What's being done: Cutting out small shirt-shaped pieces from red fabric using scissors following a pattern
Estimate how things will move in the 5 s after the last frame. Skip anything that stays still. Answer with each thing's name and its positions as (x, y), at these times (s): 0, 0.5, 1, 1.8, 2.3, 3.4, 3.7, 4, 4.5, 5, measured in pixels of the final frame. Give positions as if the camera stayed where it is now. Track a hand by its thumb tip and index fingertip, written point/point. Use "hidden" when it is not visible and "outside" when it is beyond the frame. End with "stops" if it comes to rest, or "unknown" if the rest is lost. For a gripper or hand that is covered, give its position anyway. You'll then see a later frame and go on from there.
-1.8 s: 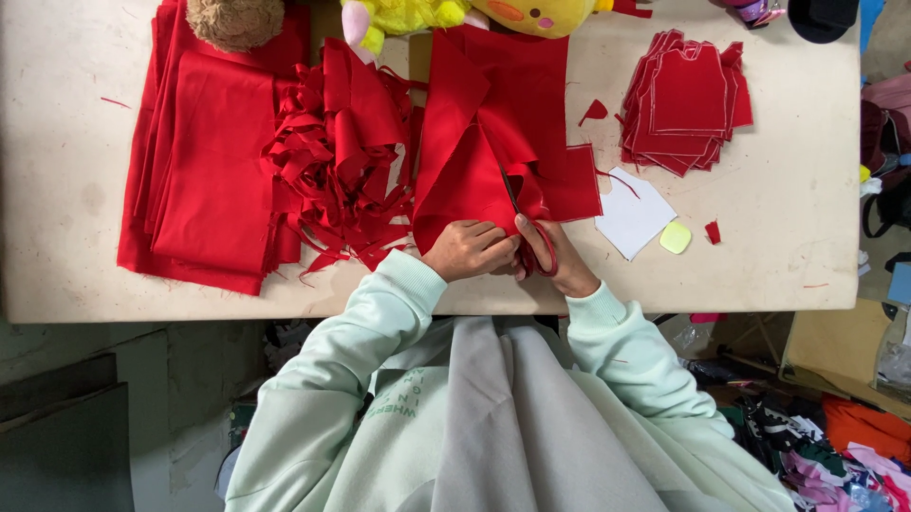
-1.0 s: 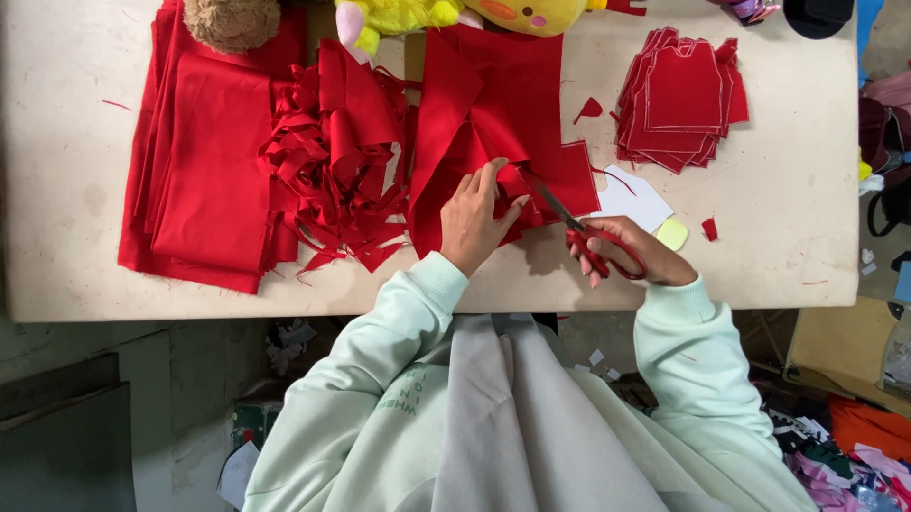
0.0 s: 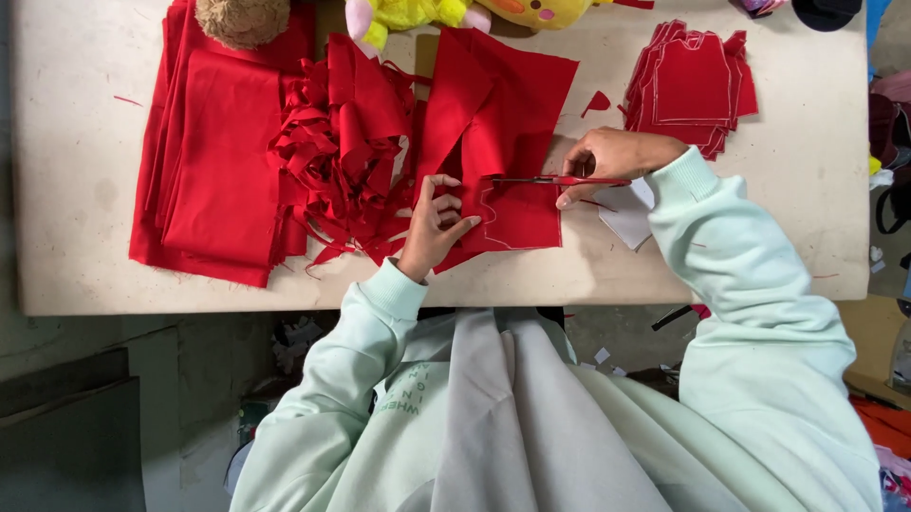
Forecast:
red-handled scissors: (558, 181) (553, 171) (547, 168) (545, 166) (539, 165) (524, 133) (554, 104) (583, 79) (594, 122) (589, 117)
red fabric piece with chalk shirt outline: (515, 215) (513, 213) (516, 212) (516, 211) (517, 210) (506, 207) (494, 152) (511, 121) (482, 130) (482, 136)
large red fabric sheet: (487, 125) (502, 32) stops
left hand: (475, 218)/(454, 187) (479, 212)/(465, 178) (480, 214)/(493, 191) (478, 219)/(492, 195) (480, 218)/(494, 195) (482, 196)/(500, 181) (437, 113)/(477, 81) (503, 158)/(483, 92) (480, 124)/(488, 95) (460, 121)/(445, 79)
right hand: (567, 206)/(574, 189) (556, 196)/(568, 185) (554, 190)/(565, 183) (550, 181)/(562, 185) (540, 177)/(554, 185) (520, 182)/(518, 150) (513, 154)/(531, 129) (509, 115)/(545, 97) (532, 154)/(558, 133) (529, 136)/(555, 115)

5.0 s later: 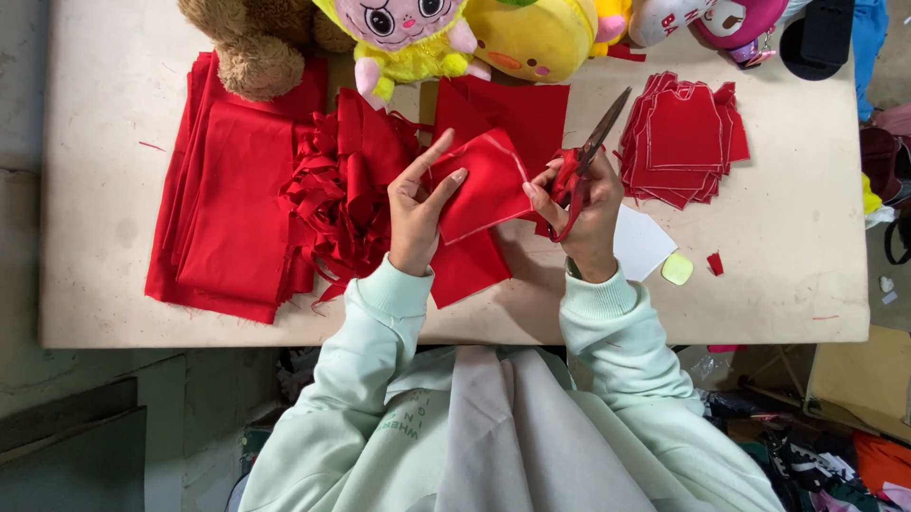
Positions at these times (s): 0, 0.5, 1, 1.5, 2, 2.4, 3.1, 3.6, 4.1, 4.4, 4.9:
red-handled scissors: (582, 166) (552, 184) (560, 182) (549, 188) (552, 226) (537, 240) stops
red fabric piece with chalk shirt outline: (481, 183) (474, 200) (463, 196) (465, 196) (453, 172) stops
left hand: (460, 170)/(446, 131) (480, 202)/(471, 163) (465, 191)/(460, 167) (479, 202)/(472, 167) (471, 185)/(455, 138) (475, 187)/(454, 138) (481, 192)/(461, 142) (479, 189)/(459, 142) (476, 188)/(456, 138) (477, 189)/(457, 139) (483, 193)/(463, 142)
right hand: (526, 183)/(551, 164) (510, 200)/(532, 181) (513, 198)/(533, 185) (509, 212)/(528, 196) (547, 247)/(518, 236) (530, 276)/(517, 260) (526, 280)/(516, 269) (526, 277)/(516, 266) stops

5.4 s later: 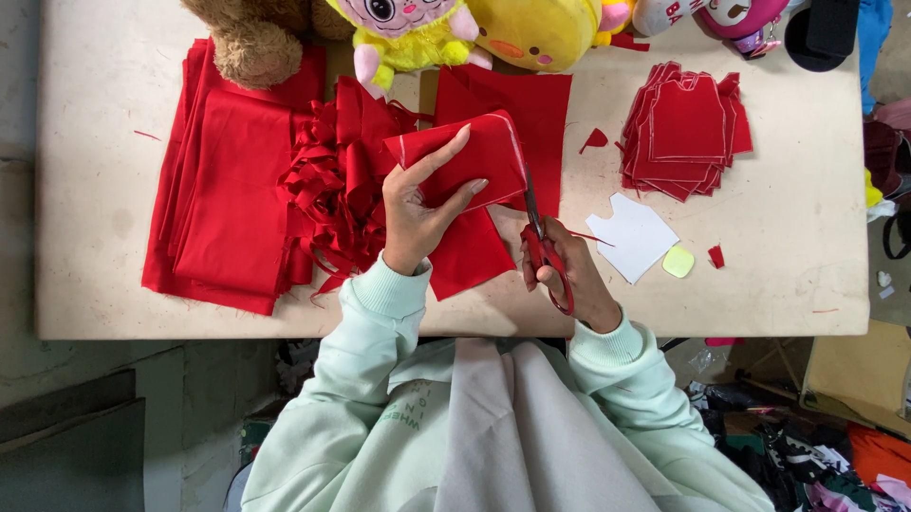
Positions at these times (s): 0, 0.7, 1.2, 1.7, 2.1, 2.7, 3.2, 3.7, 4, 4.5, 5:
left hand: (485, 181)/(465, 130) (487, 179)/(465, 129) (485, 181)/(465, 130) (487, 182)/(468, 131) (488, 183)/(471, 133) (493, 189)/(471, 131) (497, 192)/(476, 134) stops

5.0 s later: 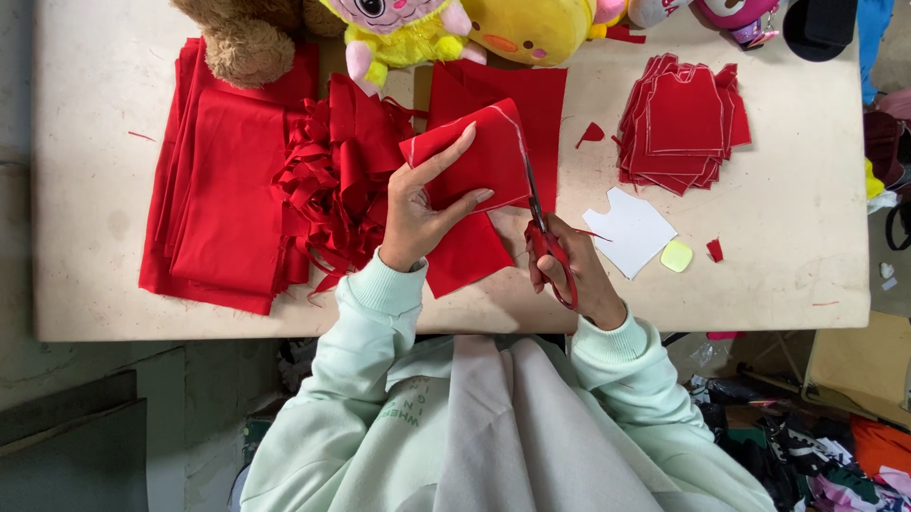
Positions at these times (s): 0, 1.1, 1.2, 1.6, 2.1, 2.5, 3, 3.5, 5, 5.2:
red fabric piece with chalk shirt outline: (471, 158) (476, 162) (476, 161) (480, 168) (480, 167) (481, 167) (487, 172) (482, 170) (482, 185) (480, 186)
left hand: (493, 193)/(473, 131) (496, 196)/(479, 133) (496, 195)/(479, 132) (501, 205)/(486, 140) (501, 203)/(484, 139) (501, 202)/(485, 138) (503, 209)/(490, 143) (501, 205)/(485, 139) (497, 209)/(491, 149) (494, 215)/(491, 156)

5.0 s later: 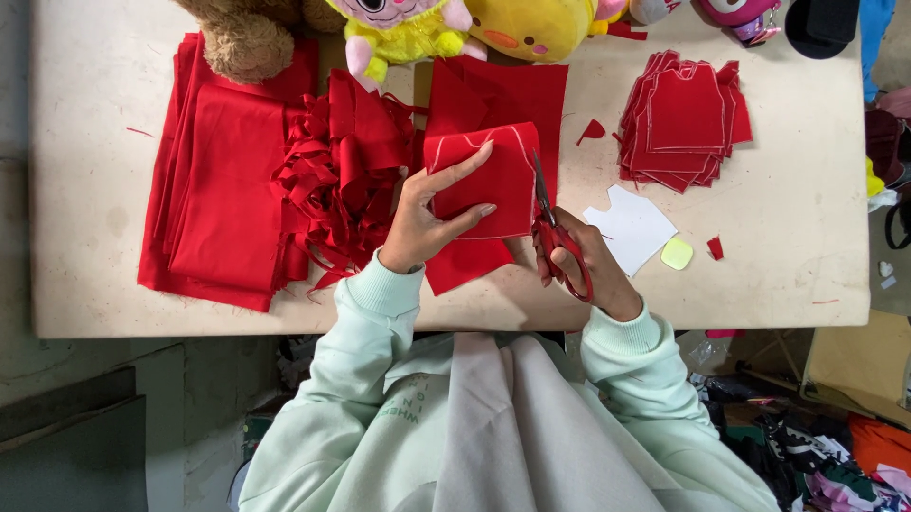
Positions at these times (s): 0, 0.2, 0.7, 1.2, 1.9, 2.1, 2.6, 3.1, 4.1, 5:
left hand: (498, 207)/(492, 146) (494, 212)/(492, 153) (488, 220)/(491, 158) (492, 224)/(496, 159) (495, 229)/(501, 160) (493, 227)/(497, 158) (495, 224)/(497, 152) (502, 228)/(499, 154) (513, 229)/(508, 157) (508, 210)/(504, 150)

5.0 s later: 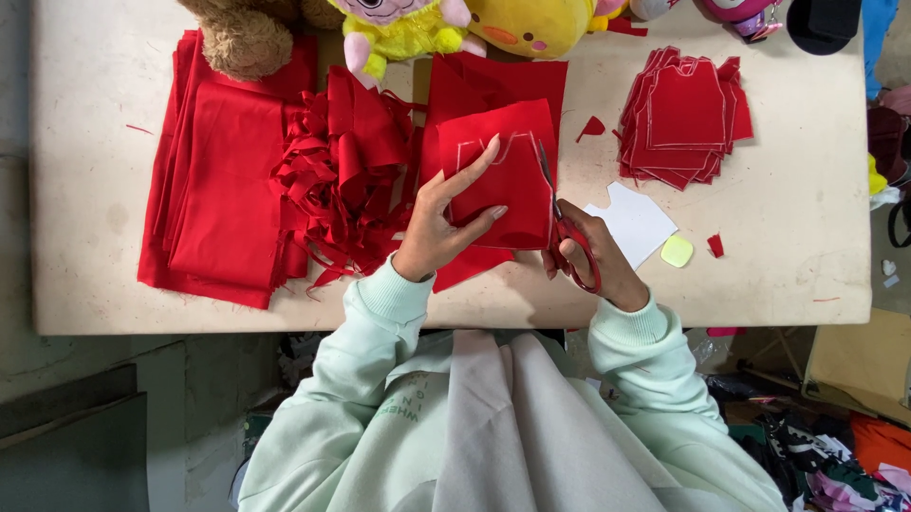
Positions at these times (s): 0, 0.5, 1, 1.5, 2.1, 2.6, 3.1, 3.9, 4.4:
red fabric piece with chalk shirt outline: (498, 178) (501, 181) (500, 179) (503, 182) (504, 190) (503, 169) (504, 165) (504, 158) (487, 154)
left hand: (507, 207)/(502, 146) (509, 214)/(502, 148) (510, 215)/(503, 146) (516, 219)/(509, 149) (509, 224)/(507, 157) (465, 186)/(454, 143) (457, 184)/(448, 150) (477, 186)/(480, 160) (470, 178)/(464, 146)
right hand: (560, 245)/(539, 243) (551, 244)/(537, 241) (548, 244)/(545, 244) (560, 240)/(533, 237) (548, 238)/(539, 240) (555, 223)/(541, 240) (537, 228)/(529, 238) stops

